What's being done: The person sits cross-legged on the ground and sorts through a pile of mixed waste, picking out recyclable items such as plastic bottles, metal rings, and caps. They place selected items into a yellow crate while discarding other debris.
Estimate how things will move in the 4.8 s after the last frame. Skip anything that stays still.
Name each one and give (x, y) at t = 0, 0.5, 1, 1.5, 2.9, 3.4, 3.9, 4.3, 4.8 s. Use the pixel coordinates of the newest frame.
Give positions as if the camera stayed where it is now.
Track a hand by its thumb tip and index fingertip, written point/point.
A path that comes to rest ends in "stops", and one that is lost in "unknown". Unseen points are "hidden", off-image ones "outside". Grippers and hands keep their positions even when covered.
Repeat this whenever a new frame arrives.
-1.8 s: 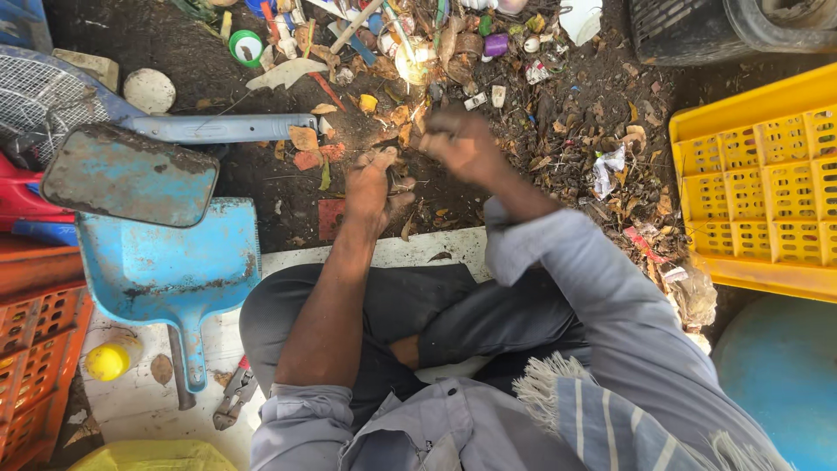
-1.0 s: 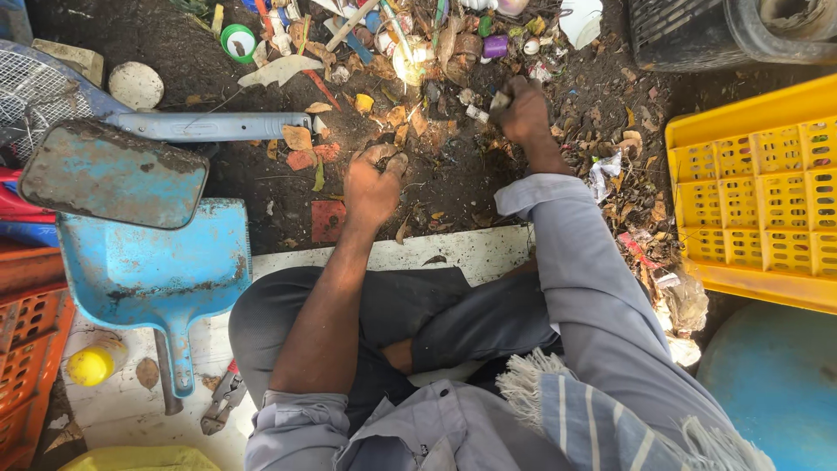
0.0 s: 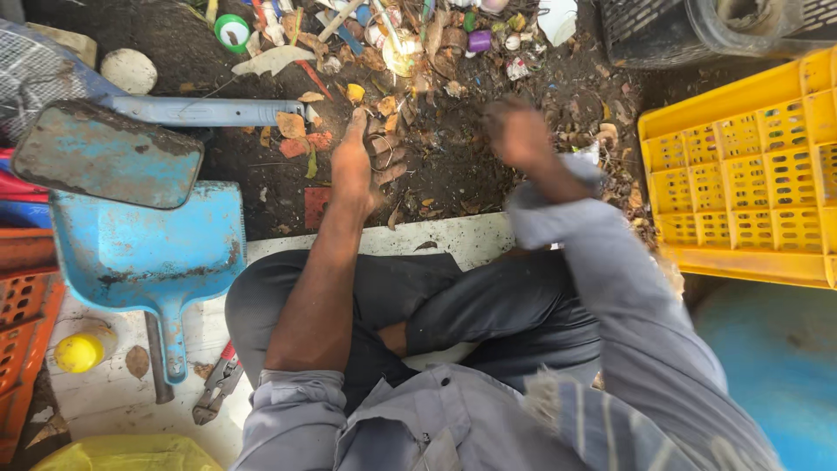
round white foil lid: (403, 54) (403, 54) (403, 54) (403, 54) (403, 54) (434, 59) (441, 114) (374, 139) hidden
rusty metal ring: (452, 41) (452, 41) (452, 41) (452, 41) (452, 41) (452, 41) (452, 41) (451, 39) (421, 79)
left hand: (356, 113)/(384, 120) (346, 116)/(385, 125) (374, 127)/(380, 128) (360, 112)/(376, 110) (409, 151)/(352, 109) (366, 118)/(342, 101) (403, 135)/(388, 117) (377, 132)/(376, 123) (407, 146)/(393, 132)
right hand: (506, 120)/(502, 112) (458, 129)/(463, 129) (454, 114)/(464, 99) (732, 248)/(731, 235) (456, 185)/(464, 125) (448, 66)/(453, 67) (466, 105)/(467, 107) (466, 57)/(466, 28) (485, 108)/(484, 97)

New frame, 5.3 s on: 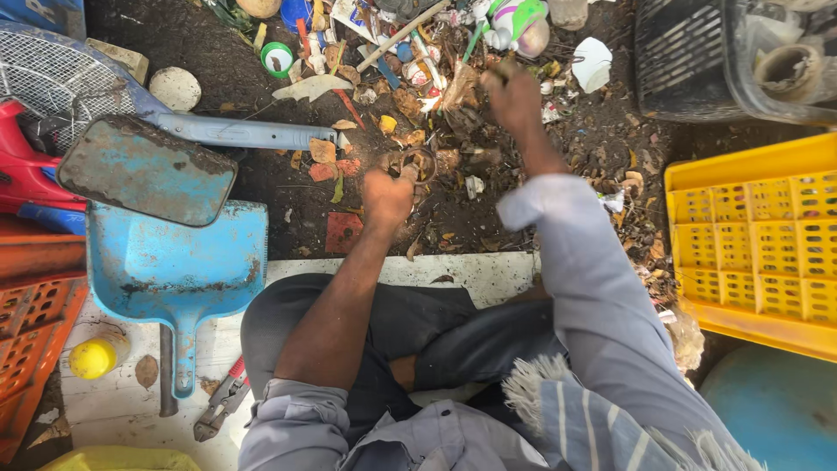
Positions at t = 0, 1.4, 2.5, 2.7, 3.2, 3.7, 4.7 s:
round white foil lid: hidden hidden (398, 219) (389, 229) (379, 214) (371, 211) (394, 210)
rusty metal ring: (417, 166) (418, 176) (395, 193) (385, 216) (361, 224) (359, 220) (393, 213)
left hand: (414, 172)/(404, 174) (404, 159)/(419, 155) (395, 167)/(403, 160) (391, 186)/(400, 182) (360, 201)/(369, 197) (357, 198)/(357, 191) (377, 179)/(393, 180)
right hand: (482, 84)/(491, 73) (479, 164)/(471, 164) (658, 309)/(679, 302) (669, 319)/(686, 307) (694, 322)/(688, 313) (787, 413)/(788, 407) (718, 468)/outside

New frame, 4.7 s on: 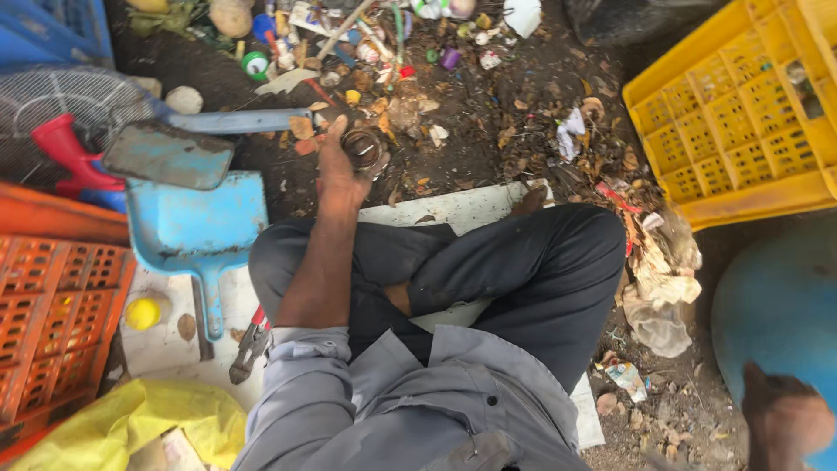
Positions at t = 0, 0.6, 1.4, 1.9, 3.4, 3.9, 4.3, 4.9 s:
green plastic cap with white center: (255, 64) (255, 64) (255, 64) (255, 64) (255, 64) (255, 64) (255, 64) (262, 44)
rusty metal ring: (362, 148) (311, 176) (216, 165) (212, 226) hidden hidden hidden hidden
wooden stick: (344, 29) (344, 29) (344, 29) (344, 29) (344, 29) (456, 36) (484, 43) (484, 43)
left hand: (341, 117)/(357, 119) (287, 156)/(298, 153) (186, 156)/(205, 145) (180, 213)/(201, 208) (287, 104)/(298, 100) (299, 110)/(311, 103) (295, 110)/(308, 106) (270, 109)/(282, 101)
right hand: (730, 359)/(736, 369) (438, 109)/(436, 108) (429, 218)/(426, 176) (424, 219)/(420, 184) (292, 60)/(294, 40) (438, 103)/(437, 77) (364, 118)/(351, 107) (279, 79)/(263, 54)

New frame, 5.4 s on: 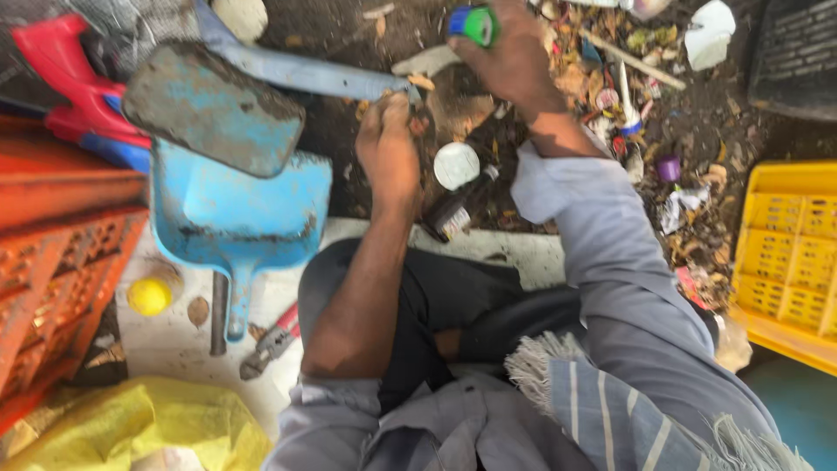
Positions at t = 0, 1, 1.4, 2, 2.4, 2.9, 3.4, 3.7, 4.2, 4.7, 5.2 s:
green plastic cap with white center: (480, 26) outside hidden hidden hidden hidden hidden hidden hidden hidden hidden
blue plastic cap: (462, 22) outside hidden hidden hidden hidden hidden hidden hidden hidden hidden
small brown glass bottle: (454, 212) (680, 360) (673, 372) (662, 391) (659, 377) (678, 384) (723, 384) (741, 418) outside hidden hidden
silver screw cap: (490, 173) (555, 200) (572, 224) (597, 261) (602, 262) (700, 257) hidden hidden hidden hidden hidden
round white foil lid: (456, 165) (456, 165) (456, 165) (456, 165) (456, 165) (456, 165) (456, 165) (456, 165) (456, 165) (510, 189) (518, 234)
left hand: (408, 106)/(415, 98) (505, 244)/(507, 217) (515, 254)/(523, 207) (533, 296)/(545, 244) (534, 301)/(549, 248) (533, 291)/(540, 234) (555, 275)/(544, 211) (564, 287)/(557, 213) (459, 158)/(431, 131) (507, 203)/(506, 165) (515, 244)/(509, 221)
right hand: (458, 49)/(475, 13) outside unknown

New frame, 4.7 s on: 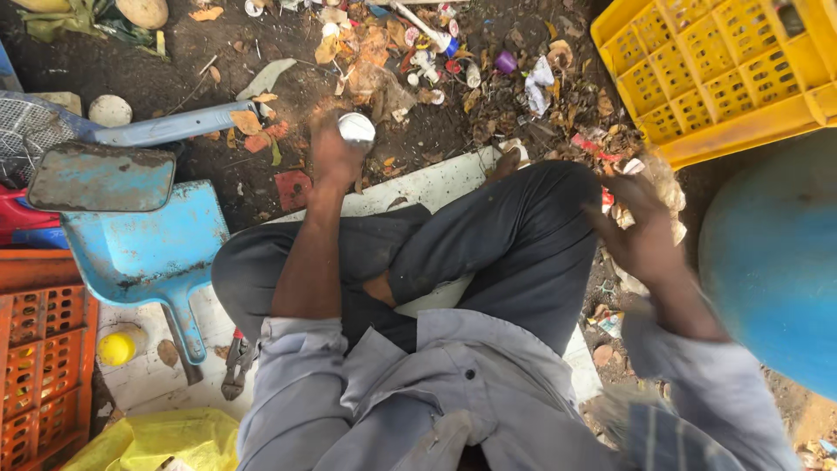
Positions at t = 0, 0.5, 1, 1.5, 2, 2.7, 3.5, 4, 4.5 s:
purple plastic cap: (506, 62) (506, 62) (506, 62) (506, 62) (506, 62) (506, 62) (506, 62) (479, 64) (453, 67)
round white foil lid: (356, 130) (367, 165) (241, 176) (359, 186) (399, 183) (599, 202) hidden hidden hidden
left hand: (359, 142)/(340, 110) (374, 171)/(365, 155) (257, 142)/(266, 139) (354, 171)/(355, 150) (382, 168)/(374, 156) (311, 158)/(328, 149) (303, 121)/(317, 122) (352, 124)/(360, 128) (366, 131)/(361, 123)
right hand: (592, 219)/(606, 193) (384, 161)/(398, 157) (394, 148)/(393, 134) (372, 167)/(368, 159) (403, 158)/(390, 145) (569, 176)/(569, 167) (506, 76)/(534, 26) (465, 88)/(473, 75) (450, 89)/(456, 70)

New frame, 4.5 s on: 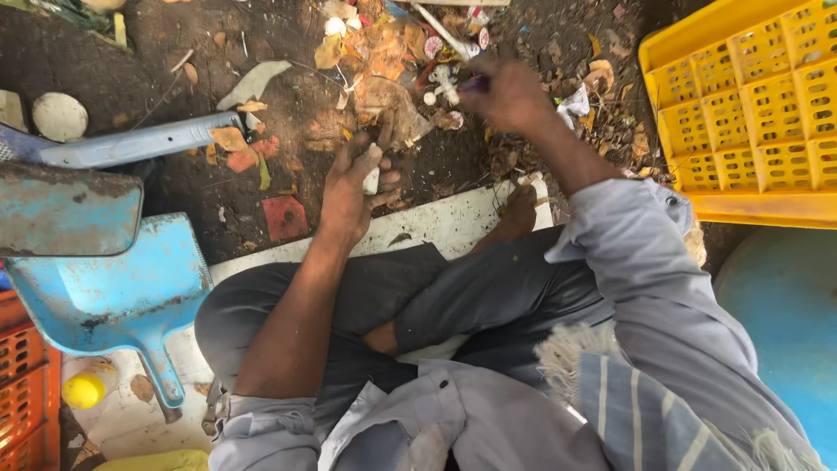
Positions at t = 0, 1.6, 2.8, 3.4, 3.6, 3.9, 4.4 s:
purple plastic cap: (473, 84) (834, 20) hidden hidden hidden hidden hidden
left hand: (375, 161)/(366, 144) (286, 141)/(292, 136) (311, 132)/(313, 126) (342, 135)/(347, 133) (345, 134)/(351, 136) (372, 145)/(374, 140) (384, 157)/(390, 158)
right hand: (468, 108)/(475, 84) outside (417, 136)/(417, 129) (599, 33)/(617, 34) (487, 89)/(500, 83) (511, 97)/(510, 93) (524, 69)/(541, 69)

